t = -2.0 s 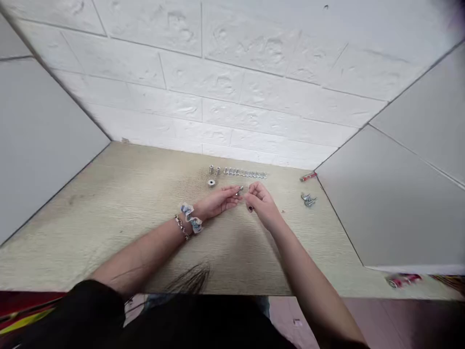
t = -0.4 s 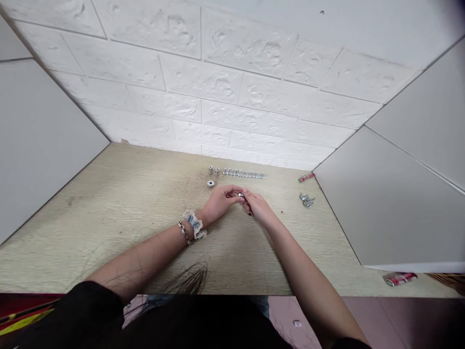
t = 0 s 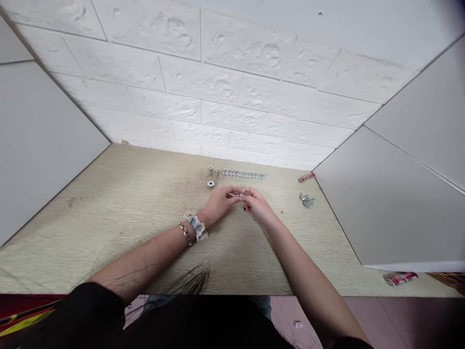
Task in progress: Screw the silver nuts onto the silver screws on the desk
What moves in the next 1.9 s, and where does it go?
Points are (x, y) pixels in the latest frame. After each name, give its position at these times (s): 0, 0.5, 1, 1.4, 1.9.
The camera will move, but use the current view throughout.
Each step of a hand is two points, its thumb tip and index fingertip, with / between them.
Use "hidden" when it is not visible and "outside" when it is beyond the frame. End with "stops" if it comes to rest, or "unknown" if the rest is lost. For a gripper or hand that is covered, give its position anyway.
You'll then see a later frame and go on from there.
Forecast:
left hand: (243, 199)/(243, 195) (244, 201)/(244, 194) (243, 196)/(234, 199) stops
right hand: (240, 195)/(242, 195) (243, 187)/(241, 202) (242, 189)/(240, 197) (239, 198)/(240, 193) (245, 185)/(242, 203)

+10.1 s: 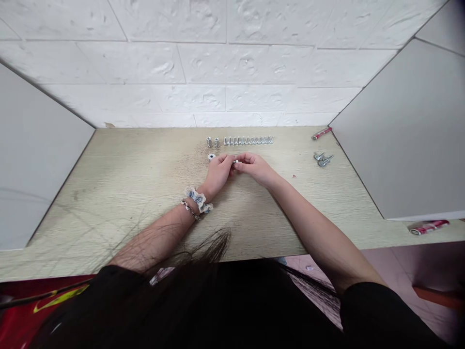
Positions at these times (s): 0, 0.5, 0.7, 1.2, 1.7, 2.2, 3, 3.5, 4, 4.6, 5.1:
right hand: (234, 166)/(234, 163) (238, 150)/(242, 169) (237, 150)/(241, 172) (236, 163)/(238, 158) (235, 154)/(237, 168) (238, 151)/(240, 166) (237, 154)/(238, 162) (235, 164)/(236, 158) (232, 162)/(237, 162) (239, 150)/(243, 172) (237, 153)/(241, 167)

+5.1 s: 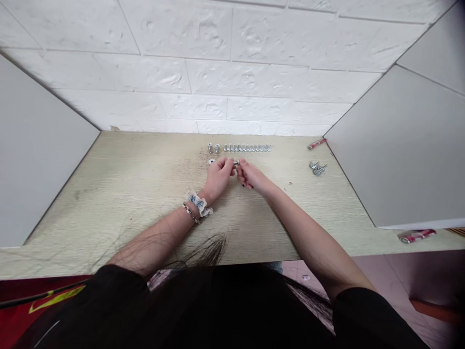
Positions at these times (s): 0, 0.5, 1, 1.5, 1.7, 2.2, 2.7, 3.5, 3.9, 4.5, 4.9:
right hand: (237, 159)/(241, 173) (243, 154)/(246, 175) (238, 159)/(239, 169) (239, 169)/(238, 162) (240, 165)/(242, 165) (244, 153)/(243, 174) (236, 163)/(238, 164) (236, 169)/(241, 164) (237, 164)/(240, 164) (237, 161)/(239, 174) (241, 158)/(241, 174)

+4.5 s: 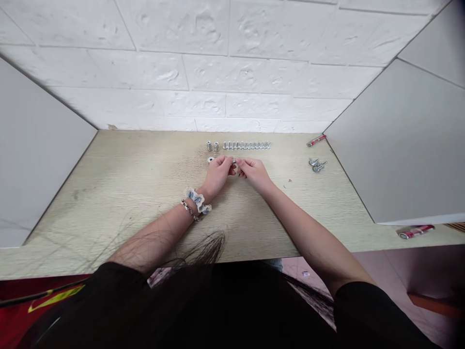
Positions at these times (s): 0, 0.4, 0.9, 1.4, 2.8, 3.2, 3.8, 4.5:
left hand: (234, 157)/(233, 167) (236, 160)/(233, 170) (232, 157)/(231, 165) (230, 156)/(229, 162) (242, 163)/(240, 163) (242, 162)/(240, 165) (243, 166)/(236, 172) (245, 168)/(243, 178)
right hand: (236, 158)/(238, 171) (240, 155)/(240, 171) (234, 161)/(234, 158) (234, 164)/(227, 163) (242, 155)/(238, 169) (241, 159)/(241, 166) (238, 160)/(235, 163) (237, 163)/(243, 170)

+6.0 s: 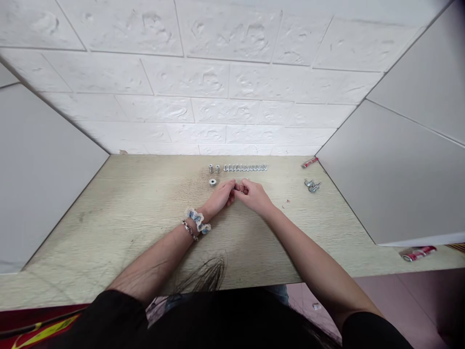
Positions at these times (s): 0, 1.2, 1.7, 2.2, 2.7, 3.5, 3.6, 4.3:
silver screw: hidden hidden (239, 204) (240, 204) (242, 208) (239, 199) (236, 193) (230, 191)
small silver nut: hidden hidden (247, 180) (247, 180) (247, 179) (249, 179) (248, 180) (233, 191)
left hand: (236, 180)/(240, 193) (233, 176)/(238, 195) (238, 183)/(241, 213) (242, 185)/(241, 214) (252, 194)/(243, 214) (256, 200)/(246, 209) (251, 194)/(247, 202) (228, 178)/(242, 184)
right hand: (234, 192)/(244, 194) (234, 186)/(231, 181) (215, 186)/(212, 180) (213, 186)/(211, 182) (218, 175)/(217, 172) (253, 182)/(248, 183) (251, 182)/(247, 182) (233, 189)/(229, 189)

